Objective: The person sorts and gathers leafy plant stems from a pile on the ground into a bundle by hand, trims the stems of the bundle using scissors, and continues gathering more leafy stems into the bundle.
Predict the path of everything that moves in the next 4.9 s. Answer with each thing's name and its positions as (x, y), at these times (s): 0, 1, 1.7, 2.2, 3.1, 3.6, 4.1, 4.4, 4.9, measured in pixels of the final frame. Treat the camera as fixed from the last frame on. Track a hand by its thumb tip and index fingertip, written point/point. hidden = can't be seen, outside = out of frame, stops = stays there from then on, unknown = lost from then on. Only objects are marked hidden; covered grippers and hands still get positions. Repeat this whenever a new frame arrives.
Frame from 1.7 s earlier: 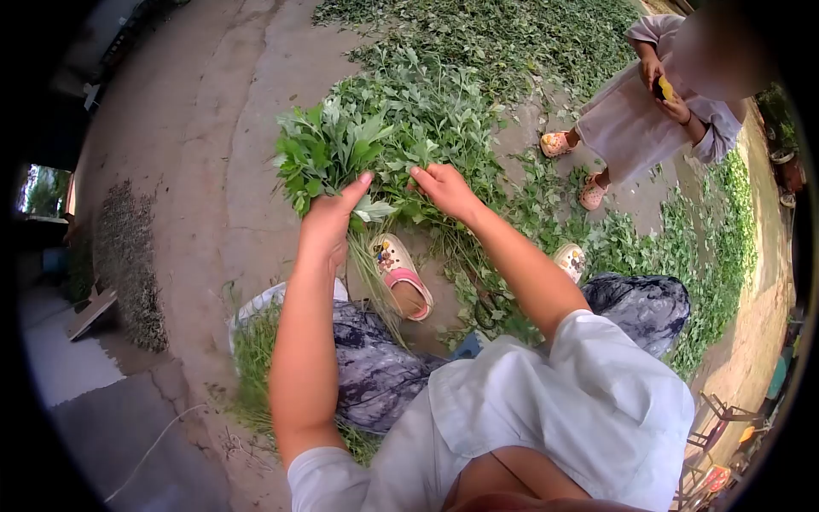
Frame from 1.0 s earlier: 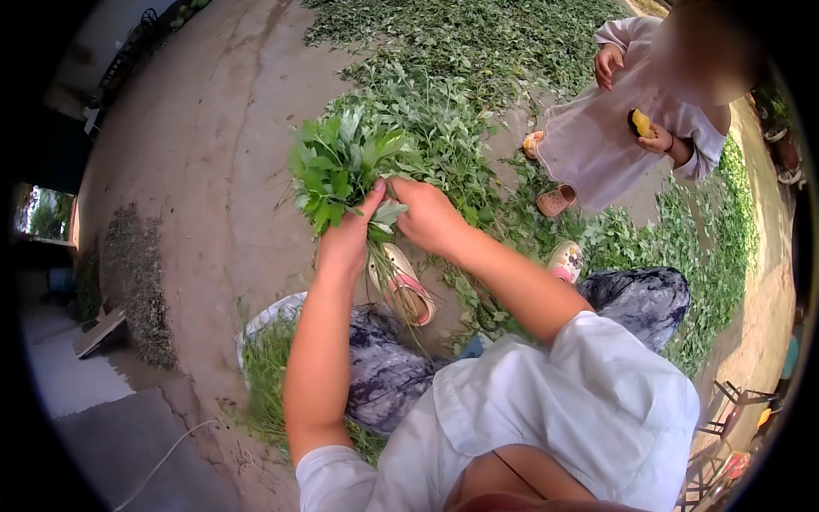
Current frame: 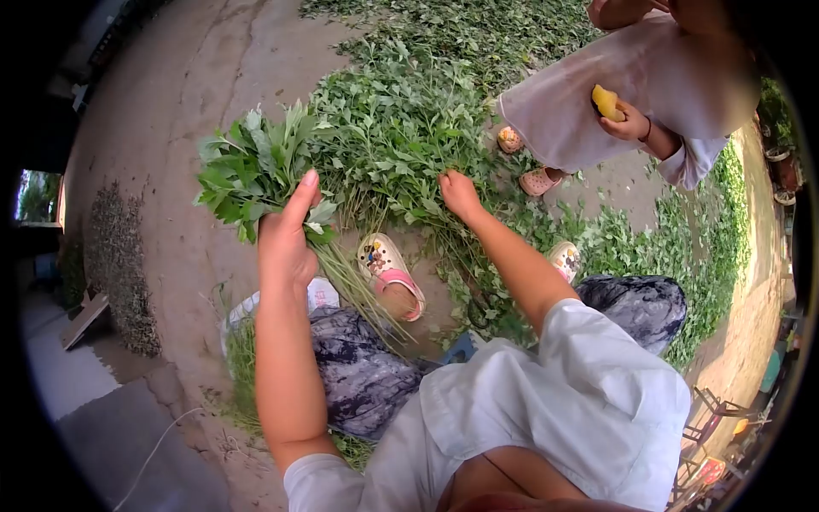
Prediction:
bundle of leafy green stems: (271, 189) (289, 188) (327, 200) (219, 222) (263, 185) (292, 198) (382, 200) (355, 217) (289, 208)
leafy green stem: hidden hidden hidden hidden (421, 246) (427, 201) (433, 183) hidden hidden
left hand: (306, 174)/(311, 187) (315, 191)/(334, 160) (343, 192)/(343, 175) (231, 196)/(245, 210) (289, 169)/(295, 185) (319, 185)/(330, 197) (422, 231)/(417, 203) (385, 218)/(377, 202) (321, 196)/(325, 201)
right hand: (441, 177)/(443, 176) (440, 211)/(423, 193) (382, 227)/(379, 206) (541, 256)/(552, 256) (444, 256)/(445, 252) (445, 230)/(444, 202) (421, 242)/(420, 230) (460, 227)/(464, 223) (413, 263)/(417, 247)

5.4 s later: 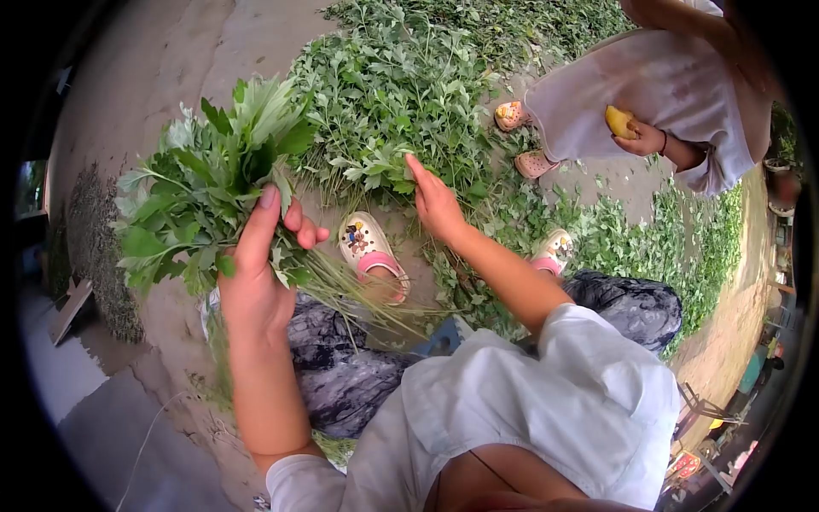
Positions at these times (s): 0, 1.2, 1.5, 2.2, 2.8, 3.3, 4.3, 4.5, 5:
bundle of leafy green stems: (230, 205) (175, 220) (232, 196) (322, 179) (229, 203) (243, 178) (282, 173) (291, 170) (293, 191)
left hand: (268, 190)/(282, 198) (191, 191)/(212, 182) (243, 195)/(262, 187) (378, 210)/(369, 182) (252, 178)/(268, 184) (291, 163)/(290, 177) (319, 174)/(344, 173) (320, 175)/(346, 178) (337, 216)/(354, 195)
right hand: (420, 188)/(413, 165) (477, 213)/(477, 207) (456, 220)/(440, 203) (387, 230)/(388, 212) (542, 212)/(543, 205) (459, 130)/(456, 120) (379, 183)/(371, 170) (426, 189)/(415, 180) (421, 258)/(406, 219)

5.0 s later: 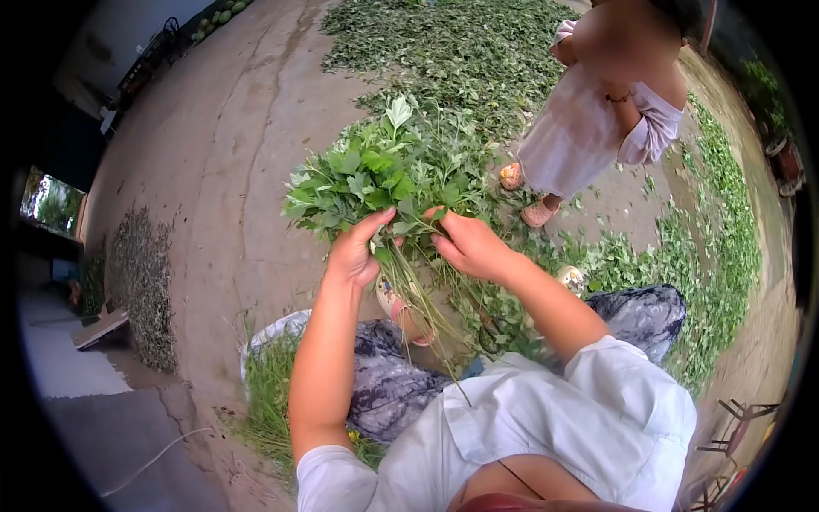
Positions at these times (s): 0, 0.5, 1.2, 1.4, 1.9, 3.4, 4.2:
bundle of leafy green stems: (358, 198) (377, 197) (410, 226) (419, 229) (368, 223) (338, 210) (354, 209)
left hand: (384, 211)/(393, 204) (415, 231)/(411, 207) (433, 235)/(436, 231) (444, 242)/(448, 238) (386, 224)/(390, 221) (363, 205)/(370, 209) (379, 211)/(385, 210)
right hand: (435, 243)/(424, 217) (428, 240)/(425, 224) (490, 248)/(492, 244) (499, 249)/(503, 244) (607, 267)/(612, 257) (436, 198)/(432, 193) (434, 232)/(430, 222)

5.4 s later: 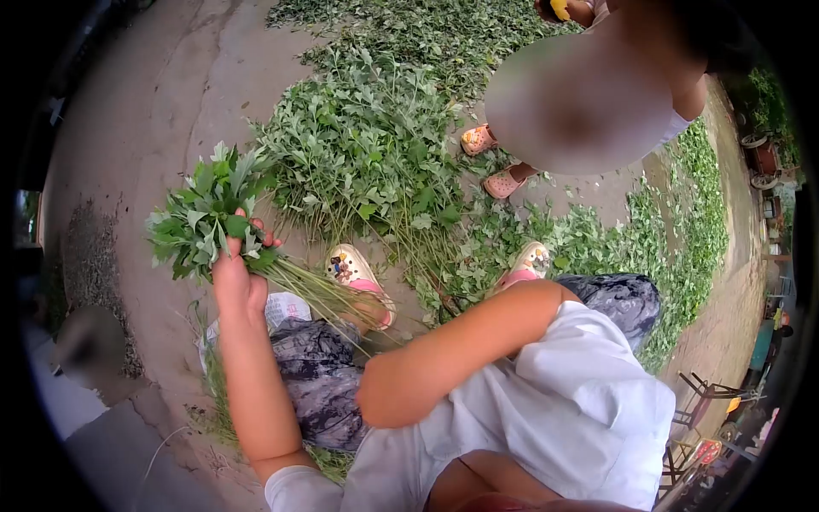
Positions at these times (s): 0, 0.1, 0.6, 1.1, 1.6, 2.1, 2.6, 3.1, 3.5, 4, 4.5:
bundle of leafy green stems: (224, 224) (217, 229) (211, 221) (204, 218) (204, 225) (202, 230) (194, 234) (195, 234) (236, 210) (257, 201) (293, 207)
leafy green sprigs: hidden hidden hidden hidden hidden hidden hidden (307, 196) (335, 218) (391, 259) (406, 220)
left hand: (236, 213)/(244, 215) (229, 219)/(237, 218) (230, 212)/(237, 214) (221, 208)/(231, 216) (221, 219)/(232, 217) (223, 225)/(233, 223) (213, 230)/(222, 228) (212, 226)/(223, 222) (259, 214)/(275, 213) (275, 203)/(299, 192) (320, 222)/(346, 215)
right hand: (377, 435)/(378, 418) (391, 395)/(397, 380) (390, 181)/(397, 178) (375, 195)/(381, 199) (369, 151)/(370, 151) (356, 156)/(356, 165) (314, 178)/(331, 172) (305, 195)/(304, 198) (330, 233)/(323, 242) (429, 290)/(427, 295) (399, 260)/(384, 222)

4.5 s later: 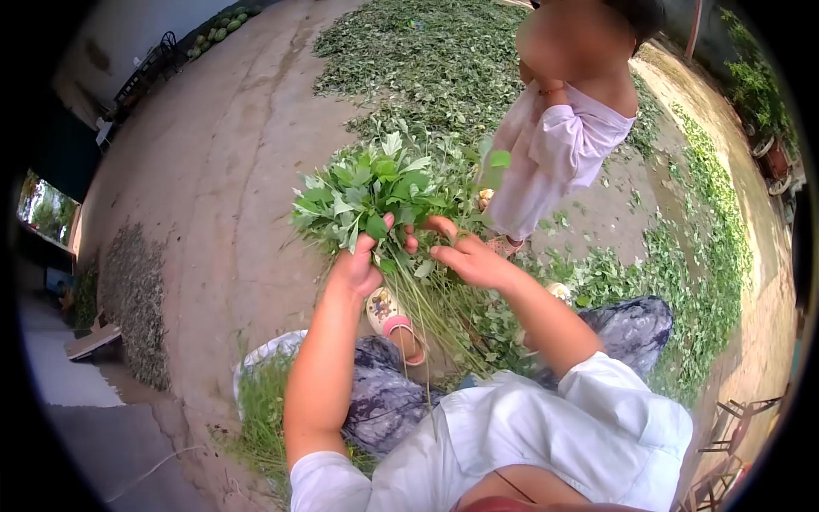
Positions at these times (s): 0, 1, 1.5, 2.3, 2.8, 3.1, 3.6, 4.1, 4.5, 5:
bundle of leafy green stems: (369, 209) (377, 221) (364, 228) (301, 212) (293, 216) (291, 221) (309, 214) (318, 211) (318, 207) (359, 208)
leafy green stem: hidden hidden hidden hidden hidden hidden hidden (465, 273) (439, 249) (409, 196)
left hand: (387, 218)/(402, 219) (394, 246)/(388, 232) (385, 235)/(379, 224) (327, 216)/(326, 223) (320, 220)/(321, 227) (316, 222)/(318, 228) (332, 216)/(333, 224) (340, 211)/(342, 220) (342, 211)/(344, 218) (386, 233)/(388, 218)
right hand: (438, 250)/(427, 228) (411, 252)/(399, 242) (414, 250)/(412, 241) (436, 215)/(438, 221) (412, 241)/(413, 233) (469, 280)/(476, 272) (439, 219)/(448, 211) (483, 264)/(481, 274) (447, 236)/(447, 243) (400, 201)/(391, 189)

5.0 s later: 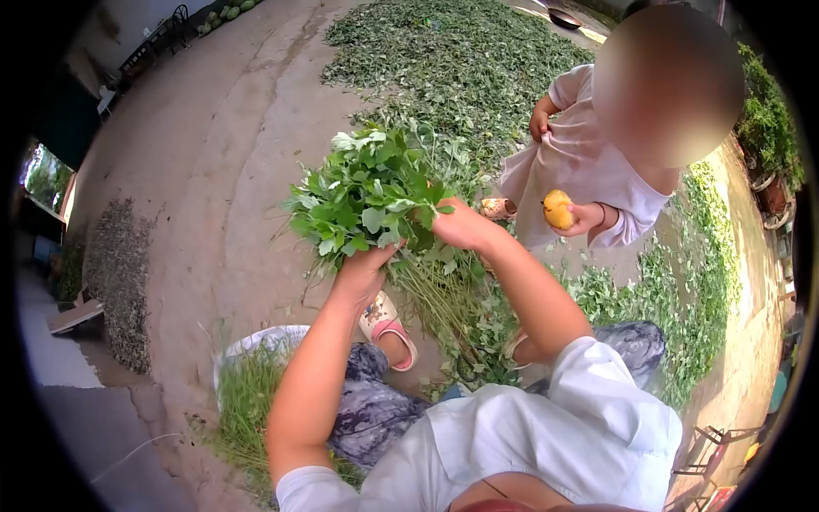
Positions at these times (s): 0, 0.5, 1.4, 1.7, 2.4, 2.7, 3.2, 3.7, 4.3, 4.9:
bundle of leafy green stems: (365, 211) (368, 219) (337, 228) (327, 227) (336, 234) (347, 242) (280, 229) (266, 237) (248, 241) (239, 244)
left hand: (392, 242)/(394, 225) (406, 240)/(396, 218) (349, 232)/(366, 235) (334, 230)/(362, 228) (350, 234)/(378, 234) (365, 246)/(390, 249) (302, 231)/(307, 232) (286, 237)/(293, 238) (272, 243)/(283, 244) (257, 252)/(269, 251)
right hand: (410, 209)/(401, 195) (419, 260)/(418, 248) (544, 290)/(549, 288) (460, 311)/(447, 301) (389, 283)/(379, 265) (401, 289)/(391, 280) (474, 318)/(477, 312) (490, 273)/(485, 261) (432, 270)/(434, 261) (413, 246)/(431, 214)

